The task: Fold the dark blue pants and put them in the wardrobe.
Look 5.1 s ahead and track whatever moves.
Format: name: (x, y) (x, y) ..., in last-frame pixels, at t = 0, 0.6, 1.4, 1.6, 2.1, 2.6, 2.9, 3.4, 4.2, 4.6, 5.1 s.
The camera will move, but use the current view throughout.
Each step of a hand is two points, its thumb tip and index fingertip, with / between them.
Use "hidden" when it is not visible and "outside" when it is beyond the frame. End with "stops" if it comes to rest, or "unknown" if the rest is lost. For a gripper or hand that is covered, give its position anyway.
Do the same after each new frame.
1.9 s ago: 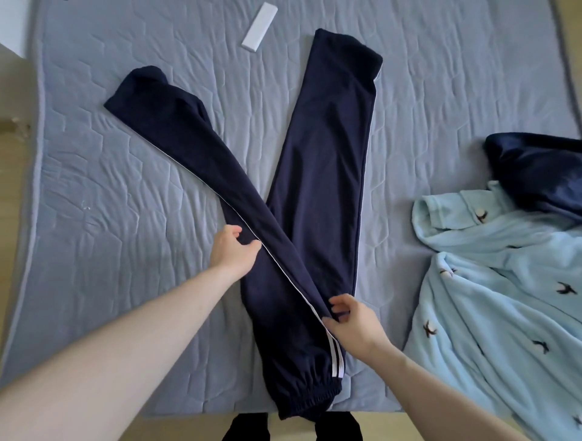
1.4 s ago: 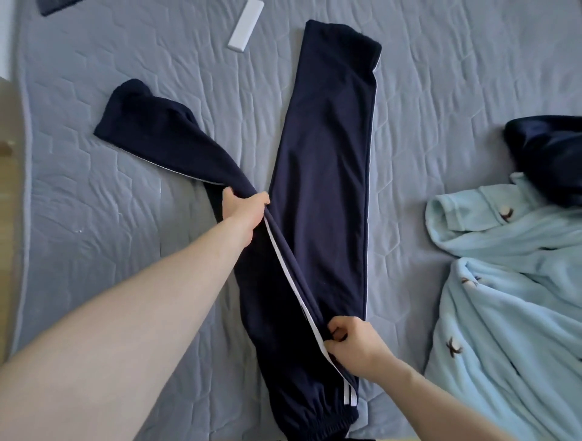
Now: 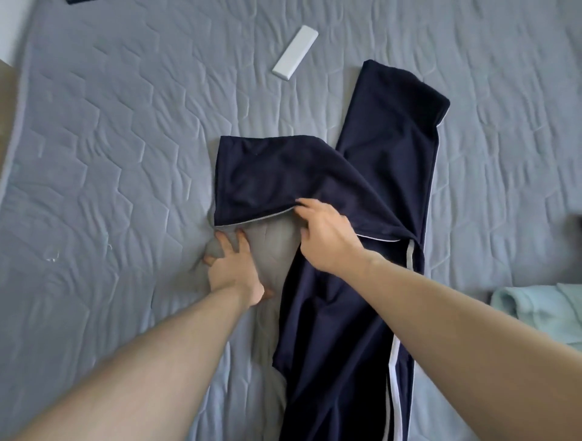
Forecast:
dark blue pants with white side stripes: (350, 282) (355, 261) (357, 253) (351, 255) (331, 267) (352, 286) (359, 314) (355, 336) (405, 314) (379, 259) (370, 254)
left hand: (272, 292)/(239, 228) (273, 292)/(239, 225) (275, 290)/(242, 223) (273, 288)/(241, 222) (267, 292)/(237, 227) (273, 311)/(248, 261) (306, 399)/(289, 399) outside (343, 332)/(346, 338) (309, 336)/(278, 305) (310, 333)/(293, 339)
right hand: (306, 230)/(294, 206) (396, 175)/(422, 168) (403, 133)/(412, 94) (376, 186)/(377, 151) (356, 194)/(371, 164) (387, 296)/(413, 260) (375, 423)/(412, 397) outside (482, 392)/(479, 405) (418, 372)/(435, 358) (392, 358)/(403, 358)

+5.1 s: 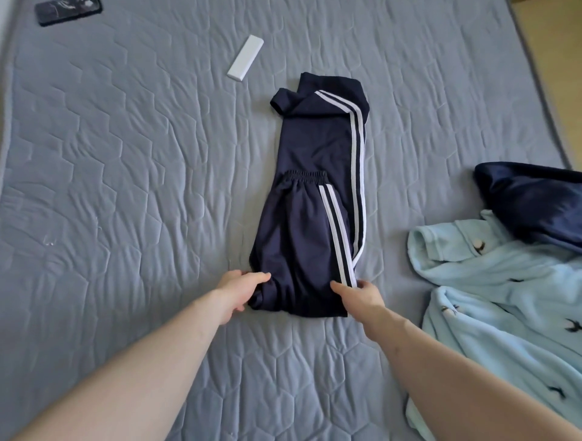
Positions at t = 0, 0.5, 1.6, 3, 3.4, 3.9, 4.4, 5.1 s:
dark blue pants with white side stripes: (311, 209) (306, 343) (311, 249) outside hidden hidden hidden hidden
left hand: (269, 272)/(258, 281) outside (291, 279)/(260, 281) outside unknown
right hand: (332, 283)/(344, 286) outside (324, 312)/(348, 332) outside/(450, 423) unknown

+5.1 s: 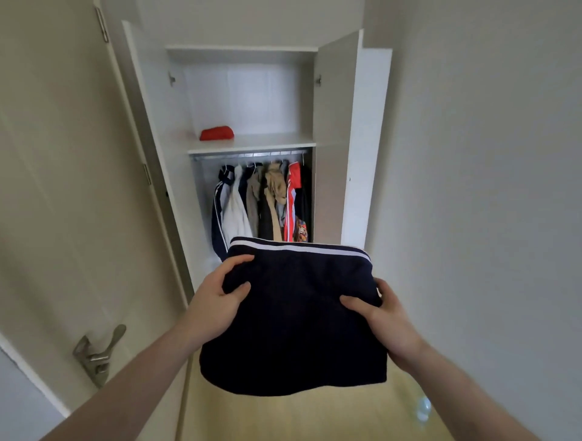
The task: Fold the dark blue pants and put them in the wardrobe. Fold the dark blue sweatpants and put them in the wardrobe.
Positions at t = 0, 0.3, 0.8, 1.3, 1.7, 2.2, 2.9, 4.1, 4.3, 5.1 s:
dark blue pants with white side stripes: (296, 316) (260, 219) (256, 165) (269, 141) (263, 131) (253, 125) (251, 128) (253, 126) (253, 124) (247, 120)
left hand: (247, 282)/(254, 256) (232, 209)/(236, 189) (235, 160)/(239, 146) (246, 136)/(247, 126) (243, 125)/(241, 117) (240, 119)/(237, 116) (251, 142)/(250, 139) (251, 137)/(249, 134) (252, 136)/(249, 133) (283, 137)/(287, 132)
right hand: (342, 298)/(355, 280) (301, 219)/(315, 209) (286, 167)/(298, 161) (285, 137)/(293, 135) (277, 126)/(284, 126) (267, 121)/(277, 123) (261, 139)/(261, 137) (260, 137)/(260, 131) (262, 136)/(264, 129) (283, 144)/(288, 133)

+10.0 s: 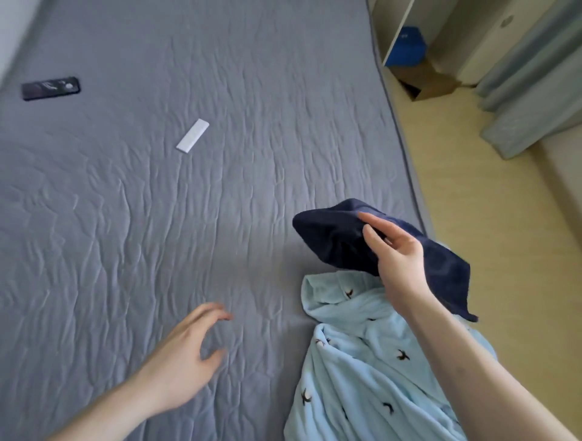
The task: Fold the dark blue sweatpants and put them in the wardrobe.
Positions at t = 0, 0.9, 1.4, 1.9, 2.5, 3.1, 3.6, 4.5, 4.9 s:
shiny dark blue sweatpants with white stripes: (382, 247) (181, 304) (158, 332) (158, 313) (138, 318) outside outside outside hidden
left hand: (223, 350)/(234, 320) outside/(63, 382) (60, 366)/(81, 370) outside outside/(64, 422) unknown
right hand: (368, 225)/(362, 211) (143, 362)/(119, 351) (180, 295)/(179, 280) outside/(167, 411) outside/(112, 440) unknown

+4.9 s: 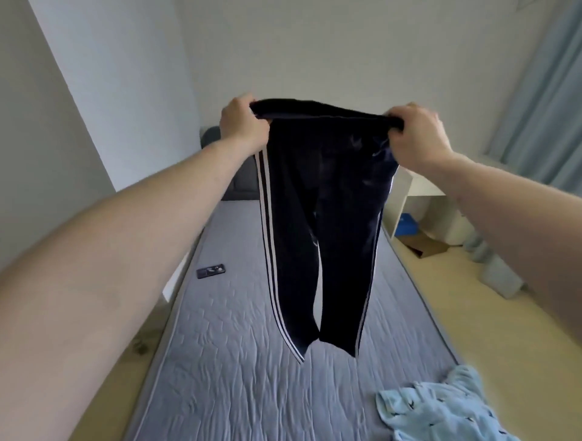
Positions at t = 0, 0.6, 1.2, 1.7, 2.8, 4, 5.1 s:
shiny dark blue sweatpants with white stripes: (323, 218) (302, 279) (288, 427) outside (303, 431) (319, 409) (306, 374)
left hand: (263, 116)/(263, 114) (253, 271)/(256, 264) outside outside outside (307, 407)/(303, 396) (270, 409)/(253, 396)
right hand: (399, 130)/(382, 124) (365, 272)/(355, 270) outside outside outside outside (304, 337)/(305, 345)

